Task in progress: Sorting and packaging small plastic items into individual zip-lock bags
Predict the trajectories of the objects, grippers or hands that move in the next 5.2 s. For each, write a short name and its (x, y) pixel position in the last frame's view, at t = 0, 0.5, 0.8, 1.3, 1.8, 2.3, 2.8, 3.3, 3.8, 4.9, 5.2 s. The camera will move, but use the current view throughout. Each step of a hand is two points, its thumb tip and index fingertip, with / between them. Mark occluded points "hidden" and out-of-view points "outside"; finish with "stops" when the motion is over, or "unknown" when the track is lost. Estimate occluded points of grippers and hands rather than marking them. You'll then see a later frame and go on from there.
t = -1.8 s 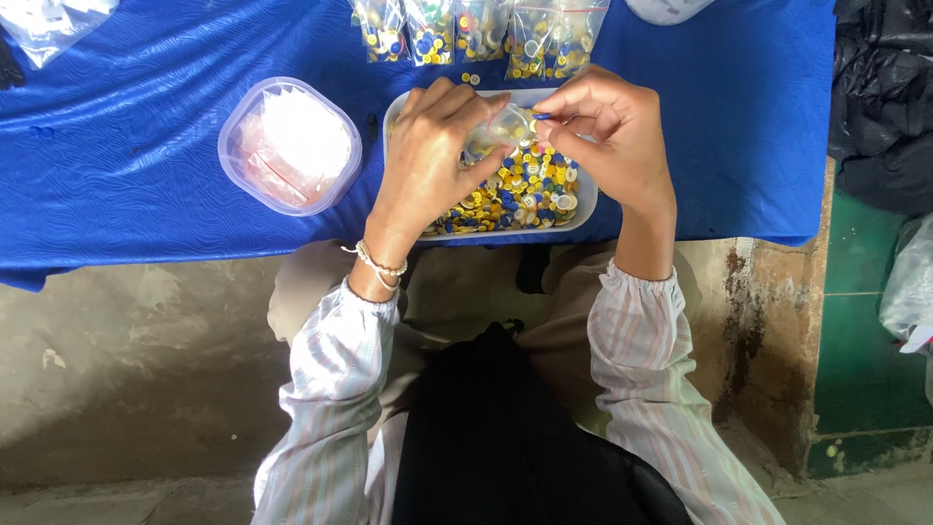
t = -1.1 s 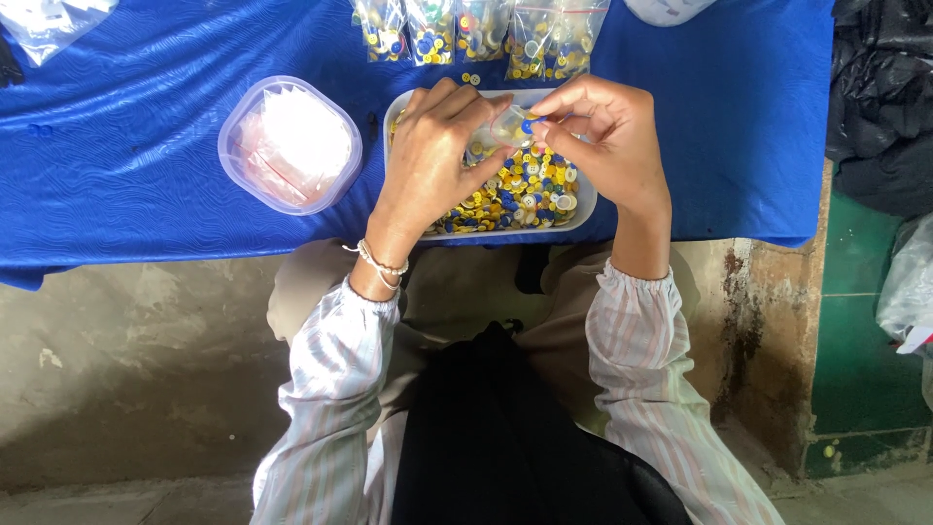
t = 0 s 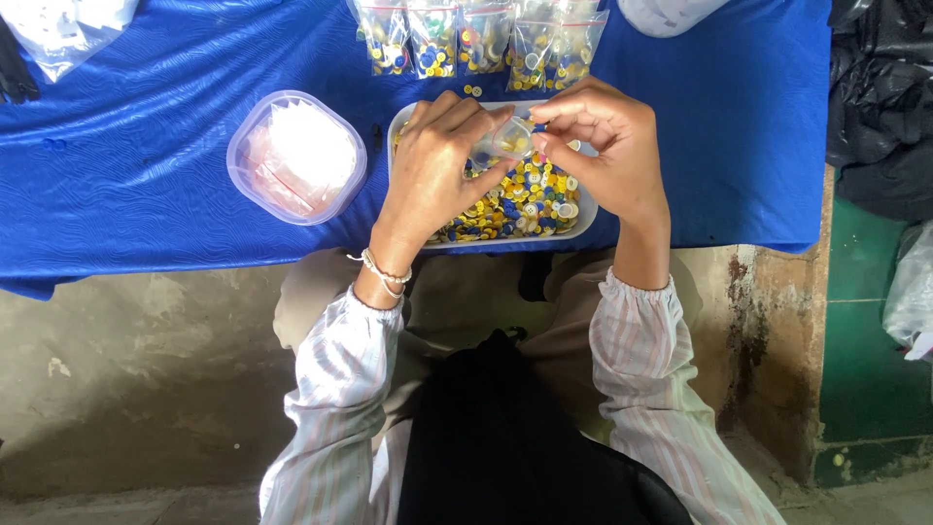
small clear zip-lock bag: (504, 140) (473, 105) (472, 105) (475, 111) (508, 140) (508, 138) (503, 135) (478, 111) (478, 114) (504, 137) (502, 136)
white and yellow buttons: hidden hidden hidden (507, 165) (548, 124) (531, 131) hidden hidden hidden hidden hidden
left hand: (516, 156)/(506, 113) (489, 118)/(469, 81) (485, 117)/(467, 74) (483, 121)/(473, 81) (518, 151)/(513, 118) (520, 153)/(514, 114) (514, 149)/(510, 112) (489, 122)/(477, 79) (488, 125)/(479, 84) (514, 150)/(508, 115) (514, 148)/(508, 111)
right hand: (533, 134)/(534, 115) (499, 156)/(495, 161) (458, 215)/(489, 207) (502, 169)/(500, 160) (535, 132)/(545, 112) (531, 128)/(534, 114) (549, 112)/(551, 104) (433, 184)/(439, 181) (427, 195)/(428, 177) (552, 109)/(561, 98) (550, 114)/(556, 106)

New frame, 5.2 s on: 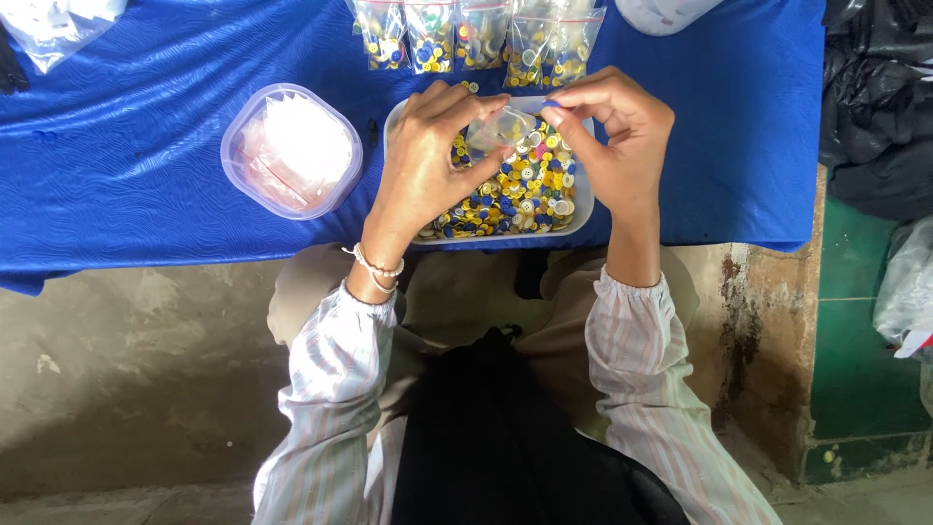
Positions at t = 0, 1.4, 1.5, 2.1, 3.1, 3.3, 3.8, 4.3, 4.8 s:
small clear zip-lock bag: (499, 130) (466, 104) (473, 112) (500, 127) (482, 120) (481, 122) (501, 133) (502, 133) (508, 145)
pink plastic button: hidden (501, 130) (522, 106) (513, 123) (485, 125) (483, 127) (501, 137) (497, 137) (513, 148)
blue plastic button: (551, 104) (465, 109) (470, 115) (494, 129) hidden hidden hidden hidden hidden
left hand: (510, 142)/(504, 105) (477, 117)/(467, 75) (479, 125)/(475, 79) (508, 138)/(505, 99) (491, 133)/(486, 88) (492, 131)/(488, 91) (510, 141)/(507, 104) (512, 144)/(505, 110) (501, 134)/(510, 83)
right hand: (546, 107)/(553, 99) (500, 127)/(492, 127) (525, 99)/(521, 98) (537, 110)/(550, 68) (489, 170)/(509, 185) (522, 122)/(521, 121) (533, 124)/(531, 114) (520, 124)/(517, 99) (546, 128)/(539, 121)

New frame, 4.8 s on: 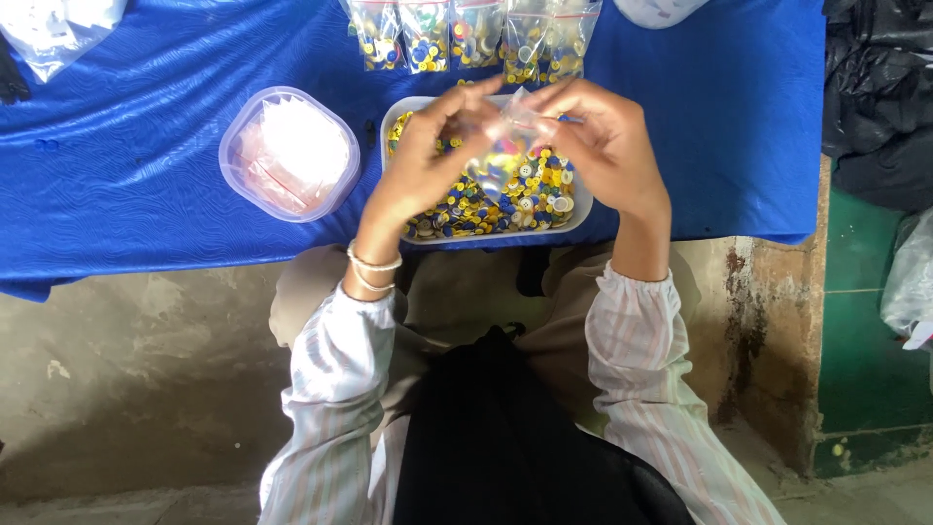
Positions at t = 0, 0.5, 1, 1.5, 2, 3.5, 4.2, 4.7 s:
small clear zip-lock bag: (503, 143) (501, 137) (500, 134) (510, 121) (513, 121) (570, 64) (574, 57) (574, 57)
pink plastic button: (507, 146) hidden hidden hidden (523, 130) (576, 69) hidden hidden
left hand: (496, 131)/(504, 81) (522, 147)/(528, 128) (500, 120)/(501, 118) (508, 122)/(505, 120) (505, 117)/(515, 112) (441, 85)/(452, 62) (478, 124)/(431, 171) (462, 125)/(413, 171)
right hand: (540, 125)/(533, 117) (521, 125)/(521, 126) (514, 132)/(520, 121) (526, 114)/(525, 103) (524, 108)/(521, 112) (574, 64)/(574, 68) (332, 149)/(331, 120) (297, 137)/(311, 136)

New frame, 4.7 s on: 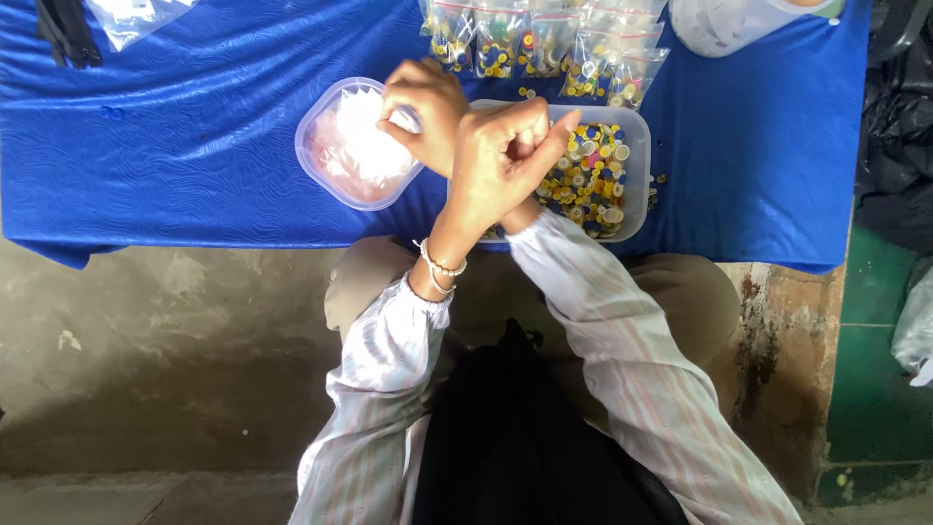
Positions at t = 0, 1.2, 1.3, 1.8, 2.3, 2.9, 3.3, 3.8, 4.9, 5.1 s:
small clear zip-lock bag: hidden (609, 103) (611, 102) (582, 76) (556, 94) (565, 92) (557, 94) (545, 101) (563, 124) (591, 112)
left hand: (574, 118)/(517, 159) (575, 100)/(579, 108) (573, 99)/(570, 116) (568, 106)/(559, 100) (588, 139)/(588, 134) (556, 114)/(552, 125) (556, 119)/(548, 132) (584, 126)/(584, 142) (503, 58)/(519, 60) (564, 82)/(563, 53)
right hand: (376, 121)/(391, 121) (663, 84)/(666, 93) (674, 81)/(676, 91) (650, 80)/(661, 94) (581, 130)/(565, 126) (599, 110)/(602, 120) (604, 116)/(582, 121) (584, 118)/(575, 109) (584, 149)/(602, 118) (616, 135)/(626, 111)

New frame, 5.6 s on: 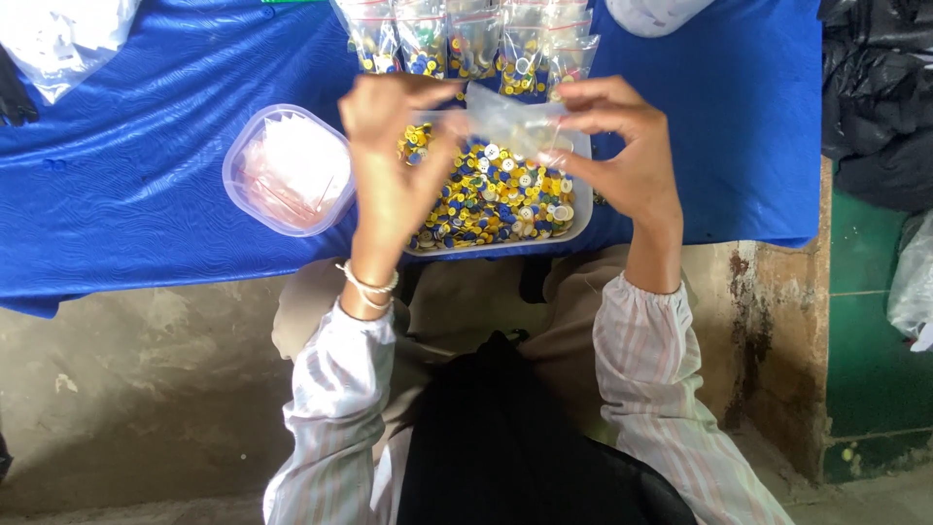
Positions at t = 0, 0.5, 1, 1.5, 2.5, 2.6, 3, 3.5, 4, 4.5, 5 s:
small clear zip-lock bag: (515, 122) (511, 146) (454, 114) (451, 124) (485, 163) (485, 163) (485, 162) (450, 120) (441, 115) (436, 114) (477, 154)
white and blue buttons: hidden hidden hidden hidden hidden hidden hidden hidden hidden (478, 173) (527, 139)
left hand: (459, 114)/(455, 94) (526, 149)/(521, 135) (492, 132)/(462, 87) (496, 137)/(465, 96) (513, 189)/(497, 144) (512, 189)/(498, 145) (513, 189)/(499, 146) (486, 146)/(452, 105) (477, 136)/(442, 94) (471, 132)/(439, 95) (509, 172)/(490, 131)
right hand: (538, 153)/(550, 121) (510, 161)/(517, 142) (501, 154)/(494, 155) (437, 219)/(442, 224) (514, 151)/(521, 132) (514, 153)/(518, 135) (517, 148)/(515, 134) (493, 162)/(485, 163) (434, 189)/(429, 189) (440, 183)/(449, 177) (511, 154)/(526, 139)

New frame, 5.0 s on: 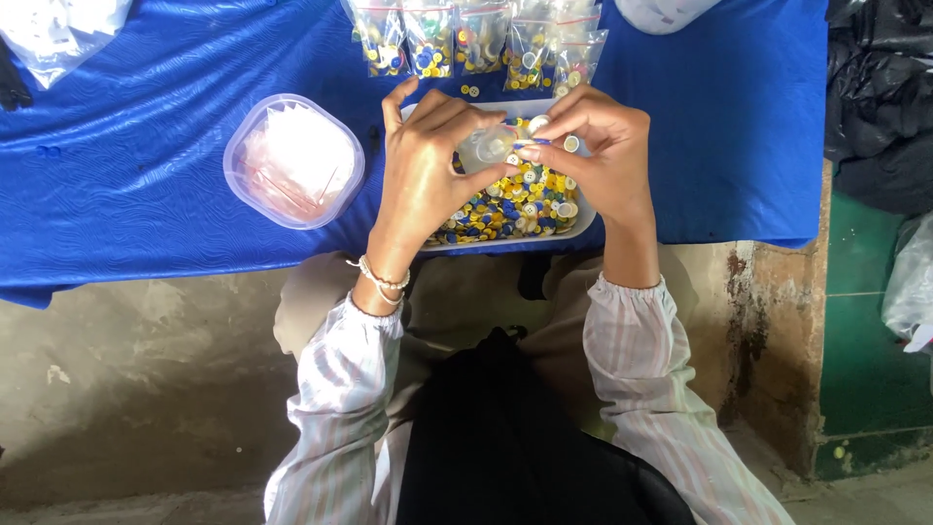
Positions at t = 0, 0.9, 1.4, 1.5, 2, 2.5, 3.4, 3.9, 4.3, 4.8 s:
small clear zip-lock bag: (487, 147) (490, 152) (490, 150) (487, 147) (465, 116) (463, 118) (479, 146) (485, 153) stops
white and blue buttons: (538, 133) (523, 127) (502, 143) hidden hidden hidden hidden hidden hidden hidden
left hand: (519, 167)/(501, 124) (518, 170)/(506, 125) (523, 178)/(503, 126) (519, 174)/(501, 125) (500, 138)/(466, 93) (499, 141)/(467, 92) (513, 168)/(495, 118) (515, 176)/(500, 125) stops
right hand: (521, 147)/(537, 133) (505, 153)/(518, 133) (522, 135)/(538, 118) (545, 116)/(552, 107) (463, 207)/(463, 207) (461, 205)/(465, 215) (527, 142)/(532, 146) (516, 143)/(515, 128) (522, 139)/(514, 124) (530, 135)/(531, 99)

